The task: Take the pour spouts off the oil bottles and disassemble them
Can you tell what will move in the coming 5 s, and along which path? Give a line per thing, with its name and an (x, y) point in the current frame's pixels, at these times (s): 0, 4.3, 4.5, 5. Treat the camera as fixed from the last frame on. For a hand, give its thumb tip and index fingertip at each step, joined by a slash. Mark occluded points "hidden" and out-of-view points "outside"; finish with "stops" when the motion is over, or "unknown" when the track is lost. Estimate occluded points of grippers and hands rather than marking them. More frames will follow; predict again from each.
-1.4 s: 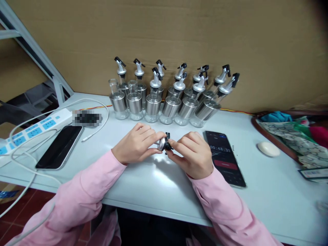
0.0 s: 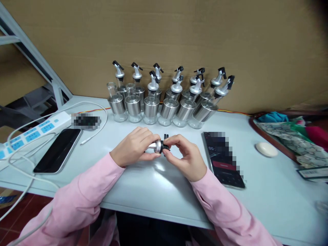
silver pour spout body: (155, 146) (144, 138) stops
black spout stopper: (165, 146) (144, 162) stops
left hand: (162, 155)/(159, 142) (155, 93)/(145, 73) (154, 93)/(146, 75) (153, 94)/(154, 89)

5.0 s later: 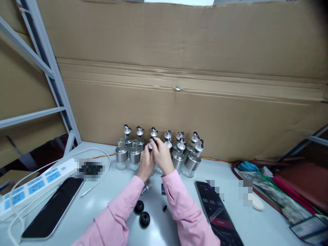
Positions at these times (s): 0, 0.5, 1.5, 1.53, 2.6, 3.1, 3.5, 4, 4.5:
silver pour spout with black stopper: (151, 145) (150, 146) (152, 145) (152, 145) (168, 144) (167, 145) (157, 149) (159, 180) (155, 201)
black spout flip lever: (153, 139) (150, 140) (155, 139) (155, 140) (171, 143) (172, 143) (160, 144) (162, 174) (158, 192)
left hand: (152, 149)/(152, 144) (152, 149)/(153, 148) (154, 148)/(155, 146) (154, 148)/(155, 146) (141, 153)/(143, 134) (145, 151)/(143, 136) (161, 161)/(166, 154) (160, 189)/(159, 188) (156, 211)/(150, 211)
right hand: (152, 142)/(148, 139) (151, 143)/(146, 139) (154, 141)/(150, 138) (157, 140)/(153, 137) (171, 146)/(167, 146) (171, 148)/(168, 145) (158, 148)/(157, 145) (158, 185)/(161, 167) (158, 207)/(153, 187)

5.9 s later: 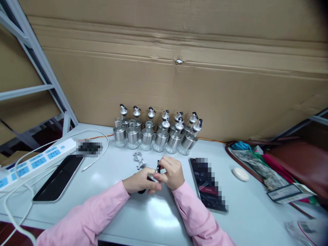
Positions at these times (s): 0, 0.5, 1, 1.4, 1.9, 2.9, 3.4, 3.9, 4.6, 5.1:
silver pour spout with black stopper: (153, 177) (154, 173) (152, 176) (154, 178) (151, 179) (154, 182) (154, 184) (149, 176) (146, 177) (145, 171)
black spout flip lever: (158, 169) (158, 165) (156, 170) (159, 174) hidden hidden (166, 166) (173, 157) (167, 163) (164, 166)
small black nozzle tip: hidden hidden hidden hidden hidden hidden (159, 175) (152, 166) (147, 168) (146, 163)
left hand: (163, 189)/(158, 188) (162, 182)/(159, 182) (164, 192)/(150, 182) (162, 190)/(152, 186) (156, 188)/(155, 189) (158, 191)/(158, 193) (160, 190)/(155, 190) (157, 174)/(152, 176) (155, 172)/(151, 175) (153, 167)/(149, 170)
right hand: (155, 177)/(160, 172) (156, 171)/(155, 163) (149, 174)/(158, 173) (151, 172)/(157, 175) (152, 169)/(153, 174) (155, 175)/(155, 179) (172, 163)/(162, 172) (167, 153)/(167, 161) (165, 161)/(164, 156) (170, 165)/(161, 164)

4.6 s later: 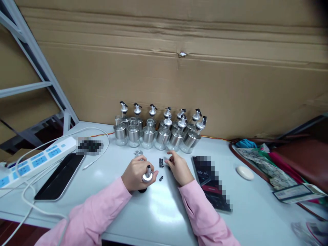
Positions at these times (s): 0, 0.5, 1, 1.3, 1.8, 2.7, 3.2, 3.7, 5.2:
silver pour spout with black stopper: (148, 176) (146, 170) (148, 167) (147, 168) (145, 175) (152, 171) (153, 171) (153, 171) (145, 162)
small black nozzle tip: (149, 167) (147, 162) (153, 158) (150, 161) (153, 166) (160, 169) (160, 170) (160, 169) (165, 166)
left hand: (157, 171)/(152, 174) (154, 166)/(150, 169) (155, 164)/(150, 162) (157, 170)/(150, 164) (155, 181)/(147, 172) (157, 171)/(159, 169) (157, 171)/(160, 168) (156, 171)/(159, 165) (148, 160)/(147, 160)
right hand: (167, 159)/(166, 154) (172, 163)/(163, 162) (169, 161)/(161, 156) (165, 158)/(159, 152) (160, 170)/(152, 164) (163, 172)/(158, 168) (161, 172)/(158, 170) (160, 173)/(157, 169) (167, 164)/(163, 166)

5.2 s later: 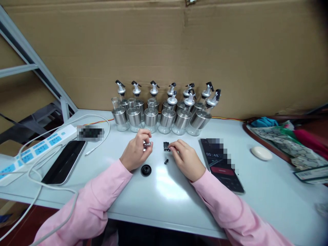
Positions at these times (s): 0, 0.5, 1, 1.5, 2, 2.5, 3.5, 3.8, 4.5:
silver pour spout with black stopper: (147, 146) (147, 147) (148, 148) (148, 150) (150, 148) (153, 151) (159, 155) (157, 155) (160, 159)
small black nozzle tip: (170, 150) (167, 154) (167, 157) hidden hidden hidden hidden hidden hidden
left hand: (151, 143)/(149, 143) (152, 145)/(150, 145) (153, 147)/(151, 146) (153, 147)/(151, 147) (156, 147)/(151, 148) (161, 151)/(149, 154) (163, 164)/(162, 151) (164, 164)/(160, 151) (167, 169)/(165, 152)
right hand: (172, 147)/(168, 149) (168, 153)/(167, 156) (176, 158)/(164, 157) (166, 165)/(162, 161) (165, 163)/(162, 161) (163, 157)/(162, 152) (161, 158)/(162, 158) (163, 159)/(161, 158) (166, 156)/(162, 160)

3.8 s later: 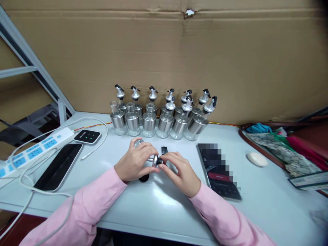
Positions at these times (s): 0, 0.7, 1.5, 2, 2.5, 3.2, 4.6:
silver pour spout with black stopper: (155, 161) (158, 165) (158, 167) (158, 168) (159, 169) (158, 171) (154, 166)
left hand: (161, 171)/(158, 157) (164, 175)/(162, 158) (164, 175)/(165, 160) (162, 173)/(162, 163) (164, 178)/(164, 160) (167, 180)/(160, 160) (160, 173)/(156, 167)
right hand: (161, 165)/(159, 164) (163, 162)/(160, 166) (166, 162)/(160, 167) (157, 172)/(161, 166) (162, 168)/(159, 164) (161, 168)/(161, 166) (158, 173)/(160, 169)

